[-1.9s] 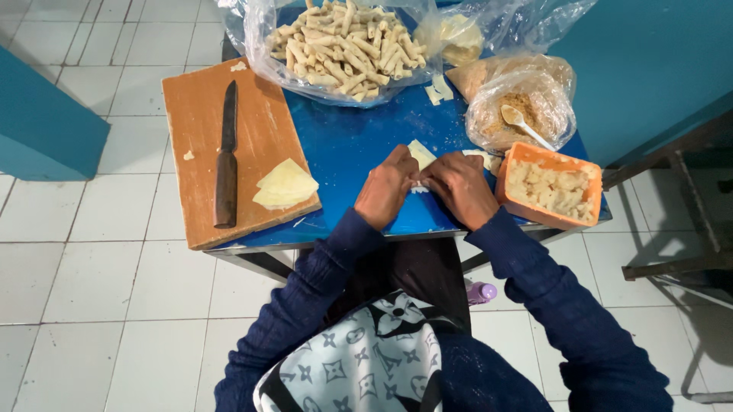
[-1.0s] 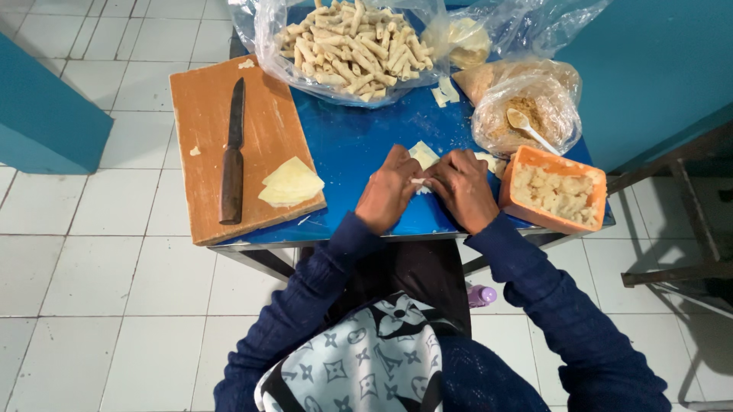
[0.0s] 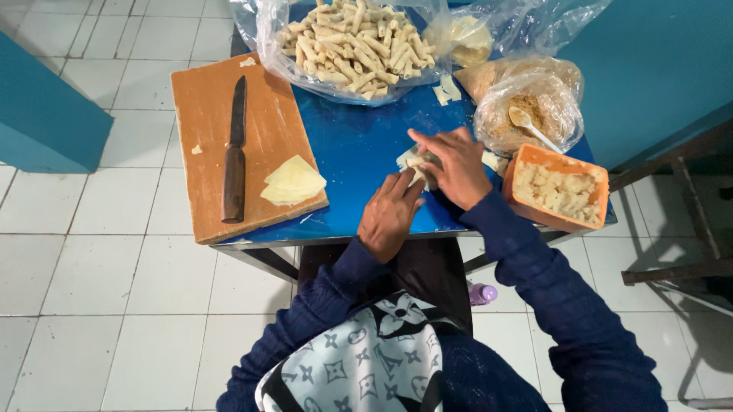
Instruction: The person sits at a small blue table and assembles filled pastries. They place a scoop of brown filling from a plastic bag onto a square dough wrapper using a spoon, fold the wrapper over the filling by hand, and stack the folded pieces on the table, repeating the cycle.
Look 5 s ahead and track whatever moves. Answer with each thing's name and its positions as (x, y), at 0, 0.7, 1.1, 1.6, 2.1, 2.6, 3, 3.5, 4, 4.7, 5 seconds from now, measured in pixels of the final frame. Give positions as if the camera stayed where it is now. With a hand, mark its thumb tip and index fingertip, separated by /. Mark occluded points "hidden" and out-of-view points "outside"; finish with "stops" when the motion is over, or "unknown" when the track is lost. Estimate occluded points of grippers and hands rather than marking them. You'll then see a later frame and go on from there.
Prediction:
white plastic spoon: (533, 127) (530, 132) (529, 135) (534, 133) (534, 123) (443, 165) (445, 176) (487, 143) (526, 128) stops
left hand: (421, 205)/(422, 181) (430, 209)/(435, 183) (426, 209)/(432, 185) (425, 209)/(430, 185) (407, 182)/(393, 172) (409, 182)/(402, 176) (411, 180)/(408, 166) (419, 175)/(411, 160) (420, 180)/(411, 164) (427, 197)/(422, 169) (426, 197)/(420, 169)
right hand: (424, 166)/(409, 132) (483, 44)/(481, 40) (530, 132)/(535, 137) (540, 130)/(539, 130) (547, 127)/(544, 128) (461, 161)/(462, 158) (465, 178)/(462, 174) (516, 162)/(508, 151) (461, 185)/(458, 176) (452, 180)/(447, 163) (449, 189)/(439, 170)

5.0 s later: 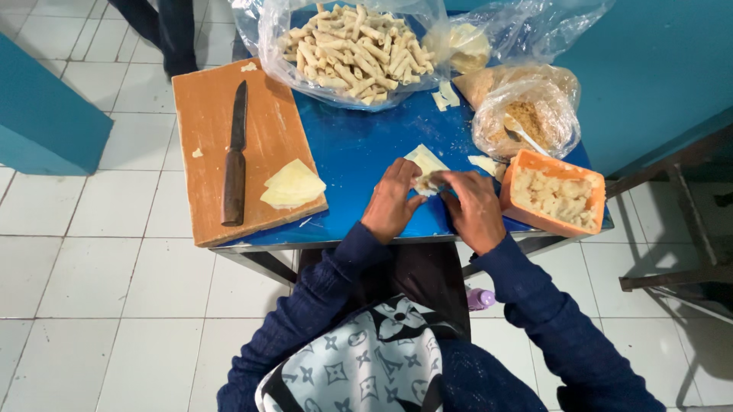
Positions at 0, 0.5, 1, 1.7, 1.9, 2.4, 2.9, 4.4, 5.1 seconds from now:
pale dough wrapper: hidden hidden hidden hidden hidden hidden hidden (434, 169) (411, 198)
left hand: (424, 201)/(419, 173) (424, 199)/(421, 182) (414, 176)/(417, 170) (414, 179)/(413, 174) (413, 172)/(412, 172) (411, 185)/(413, 171) (414, 170)/(412, 170) (414, 165)/(415, 151) (395, 195)/(397, 158)
right hand: (448, 194)/(438, 174) (436, 174)/(438, 173) (431, 186)/(429, 177) (426, 176)/(428, 172) (427, 175)/(428, 171) (428, 177)/(428, 171) (428, 178)/(430, 172) (441, 30)/outside (527, 132)/(531, 135)

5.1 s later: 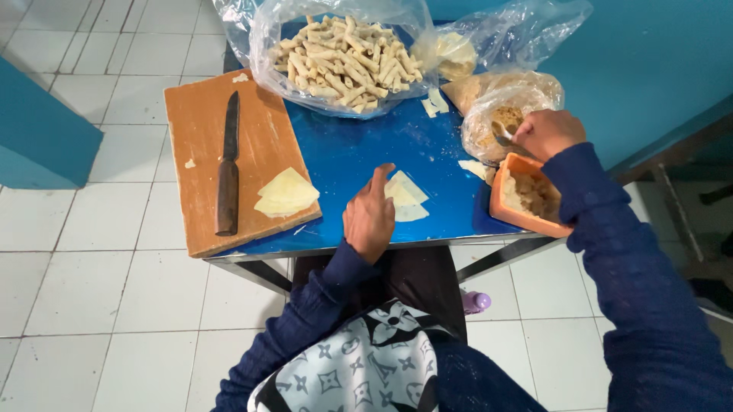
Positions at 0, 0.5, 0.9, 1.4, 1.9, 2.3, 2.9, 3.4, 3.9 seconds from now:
white plastic spoon: (508, 136) (524, 145) (520, 133) (412, 199) (413, 204) (415, 200) (536, 129) (528, 144) (528, 144)
left hand: (388, 201)/(389, 165) (383, 210)/(374, 169) (384, 209)/(375, 177) (381, 209)/(374, 178) (381, 207)/(370, 179) (380, 207)/(373, 177) (385, 208)/(380, 179) (393, 222)/(385, 186) (393, 220)/(385, 191)
right hand: (516, 136)/(520, 138) (540, 142)/(537, 143) (539, 135)/(534, 133) (426, 196)/(426, 193) (428, 202)/(427, 201) (426, 198)/(429, 197) (554, 127)/(548, 128) (429, 211)/(434, 201) (428, 210)/(426, 201)

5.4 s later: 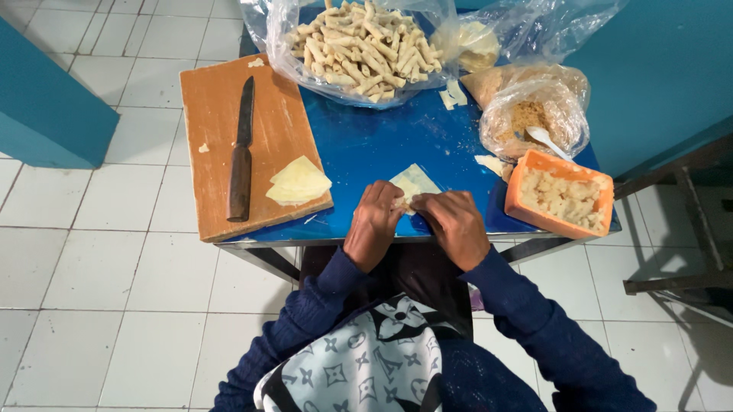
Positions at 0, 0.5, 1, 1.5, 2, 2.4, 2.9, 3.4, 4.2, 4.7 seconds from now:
pale dough wrapper: (407, 203) (409, 197) (404, 200) (403, 195) (405, 193) (406, 188) (405, 182) (401, 176) hidden hidden
pale dough wrapper: (417, 180) (417, 180) (417, 180) (417, 180) (417, 180) (417, 180) (417, 180) (417, 180) (417, 180) (448, 178)
left hand: (402, 208)/(399, 195) (401, 198)/(399, 195) (400, 200)/(400, 196) (399, 197)/(397, 189) (398, 190)/(398, 186) (399, 195)/(398, 184) (398, 178)/(399, 174) (394, 183)/(387, 168) (402, 177)/(398, 172) (430, 174)/(428, 159)
right hand: (420, 211)/(416, 203) (416, 191)/(415, 187) (411, 202)/(413, 196) (411, 198)/(413, 193) (409, 197)/(413, 188) (412, 193)/(415, 183) (427, 189)/(419, 177) (420, 183)/(411, 167) (414, 67)/(400, 56) (550, 110)/(551, 110)

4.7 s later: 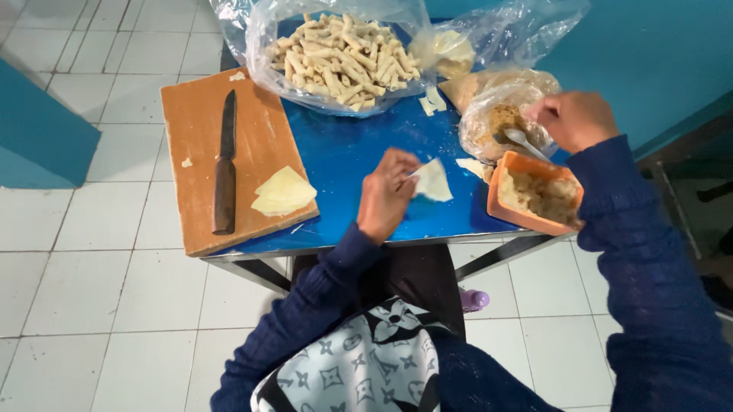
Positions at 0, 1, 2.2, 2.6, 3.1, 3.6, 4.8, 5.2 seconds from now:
white plastic spoon: (525, 143) (517, 129) (524, 132) (450, 160) (405, 205) (404, 198) (529, 148) (529, 148)
pale dough wrapper: (431, 182) (399, 198) (392, 202) stops
left hand: (416, 179)/(413, 165) (381, 199)/(378, 179) (380, 202)/(376, 180) (372, 206)/(363, 178) (373, 207)/(364, 180) (375, 205)/(363, 176) (396, 225)/(395, 198) (392, 228)/(384, 203)
right hand: (528, 112)/(529, 113) (520, 132)/(521, 128) (531, 134)/(528, 129) (464, 165)/(460, 156) (430, 212)/(417, 201) (436, 210)/(421, 198) (410, 215)/(404, 204) (405, 215)/(401, 210)

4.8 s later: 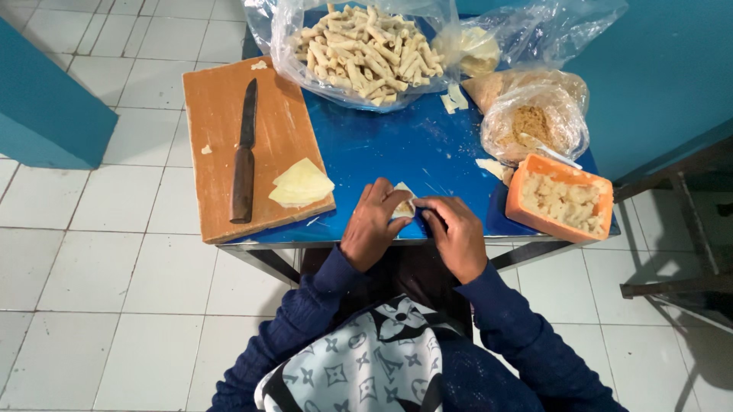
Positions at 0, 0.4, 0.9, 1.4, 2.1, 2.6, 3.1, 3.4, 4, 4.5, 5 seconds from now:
pale dough wrapper: (404, 203) (401, 202) (402, 198) (404, 206) (402, 201) (403, 193) (399, 185) (388, 196) (407, 179) (406, 218) (407, 221)
left hand: (408, 222)/(409, 196) (404, 225)/(397, 199) (393, 193)/(396, 191) (398, 208)/(396, 203) (395, 197)/(398, 191) (398, 197)/(400, 183) (388, 179)/(392, 167) (306, 176)/(297, 156) (305, 180)/(295, 150) (406, 217)/(407, 209) (403, 220)/(399, 218)
right hand: (423, 213)/(418, 202) (417, 213)/(415, 208) (411, 198)/(407, 192) (409, 214)/(411, 202) (408, 205)/(412, 197) (418, 198)/(415, 190) (409, 191)/(411, 185) (398, 194)/(395, 187) (418, 181)/(410, 184) (420, 219)/(415, 211) (413, 228)/(419, 220)

